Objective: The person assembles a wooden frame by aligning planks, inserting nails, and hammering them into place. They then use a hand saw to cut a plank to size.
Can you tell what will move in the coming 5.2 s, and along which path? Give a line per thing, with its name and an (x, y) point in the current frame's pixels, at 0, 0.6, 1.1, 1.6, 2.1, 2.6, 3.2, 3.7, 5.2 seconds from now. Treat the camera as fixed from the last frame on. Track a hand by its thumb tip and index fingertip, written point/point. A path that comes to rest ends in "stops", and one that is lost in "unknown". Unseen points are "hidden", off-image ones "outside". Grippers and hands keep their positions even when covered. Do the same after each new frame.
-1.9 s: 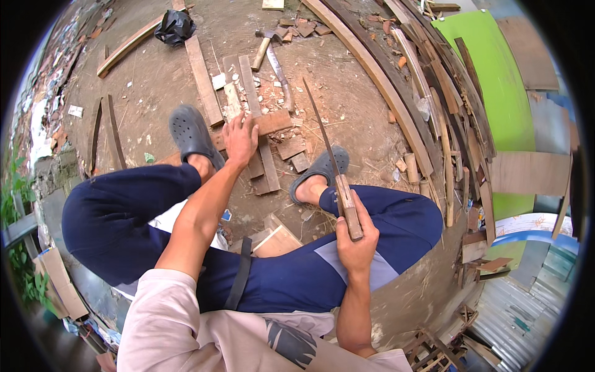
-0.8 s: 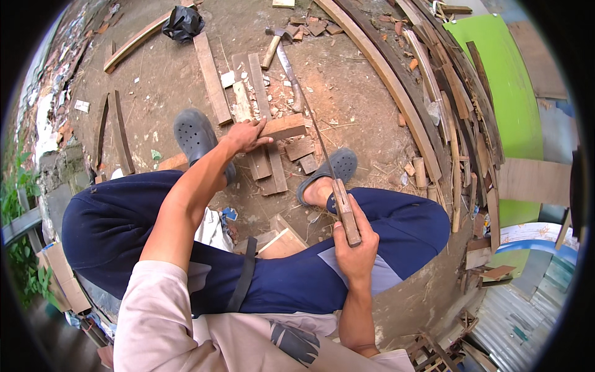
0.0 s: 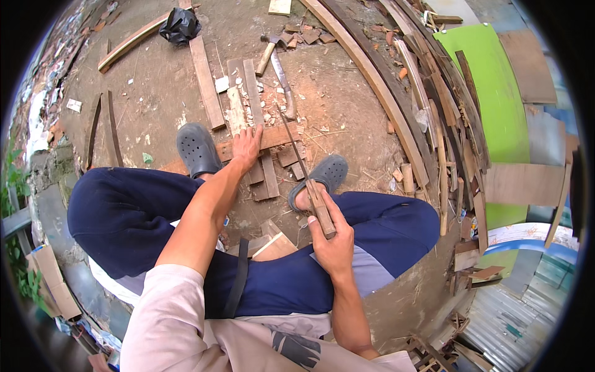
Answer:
hand saw with wooden handle: (303, 168) (312, 167) (314, 167) (310, 158) (320, 163) (306, 163) (314, 165) (301, 169) (292, 148)
left hand: (262, 153)/(261, 123) (276, 156)/(264, 123) (271, 155)/(264, 126) (276, 148)/(264, 130) (275, 153)/(269, 137) (278, 156)/(272, 138) (281, 149)/(271, 133) (286, 155)/(276, 134) (286, 152)/(276, 129)
right hand: (315, 217)/(327, 190) (320, 215)/(333, 188) (320, 214)/(332, 189) (318, 210)/(331, 183) (323, 215)/(336, 189) (315, 214)/(326, 189) (319, 216)/(332, 190) (303, 212)/(316, 182) (290, 188)/(304, 153)

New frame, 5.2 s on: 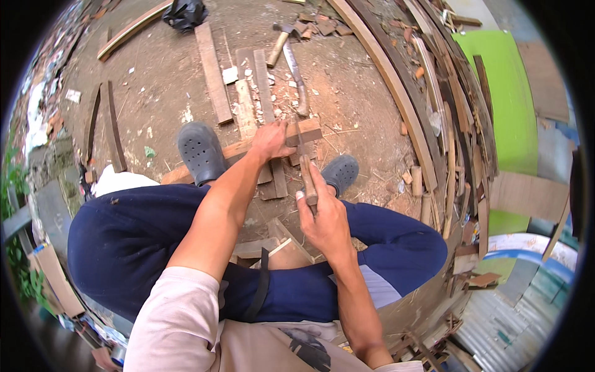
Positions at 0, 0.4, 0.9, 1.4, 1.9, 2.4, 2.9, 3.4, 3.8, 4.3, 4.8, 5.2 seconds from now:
hand saw with wooden handle: (303, 156) (306, 156) (303, 156) (302, 140) (305, 148) (308, 162) (304, 150) (303, 142) (303, 138) (304, 151) (303, 155) (315, 129)
right hand: (299, 199)/(316, 162) (309, 187)/(319, 158) (306, 185)/(316, 156) (298, 174)/(306, 147) (302, 188)/(313, 159) (303, 204)/(315, 172) (301, 182)/(311, 153) (294, 183)/(305, 153) (293, 177)/(305, 149) (297, 191)/(307, 161) (297, 194)/(308, 165) (311, 145)/(316, 126)

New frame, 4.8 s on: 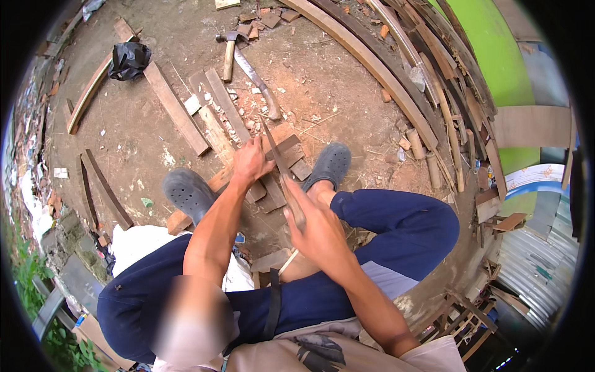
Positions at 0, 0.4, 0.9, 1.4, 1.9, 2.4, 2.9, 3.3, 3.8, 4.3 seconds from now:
hand saw with wooden handle: (282, 169) (288, 135) (277, 154) (283, 173) (274, 156) (281, 174) (279, 157) (279, 150) (275, 139) (285, 171)
reddish-brown wooden plank: (223, 177) (228, 169) (225, 163) (224, 175) (229, 174) (226, 175) (225, 174) stops
left hand: (272, 161)/(257, 141) (272, 156)/(258, 133) (254, 148)/(247, 132) (274, 159)/(259, 140) (279, 160)/(262, 141) (274, 161)/(259, 140) stops
right hand: (287, 210)/(290, 178) (288, 154)/(288, 131) (269, 190)/(272, 154) (289, 215)/(292, 180) (281, 191)/(285, 160) (287, 211)/(291, 176) (281, 195)/(287, 159) (279, 191)/(285, 154) (274, 185)/(282, 154) (289, 214)/(296, 178)

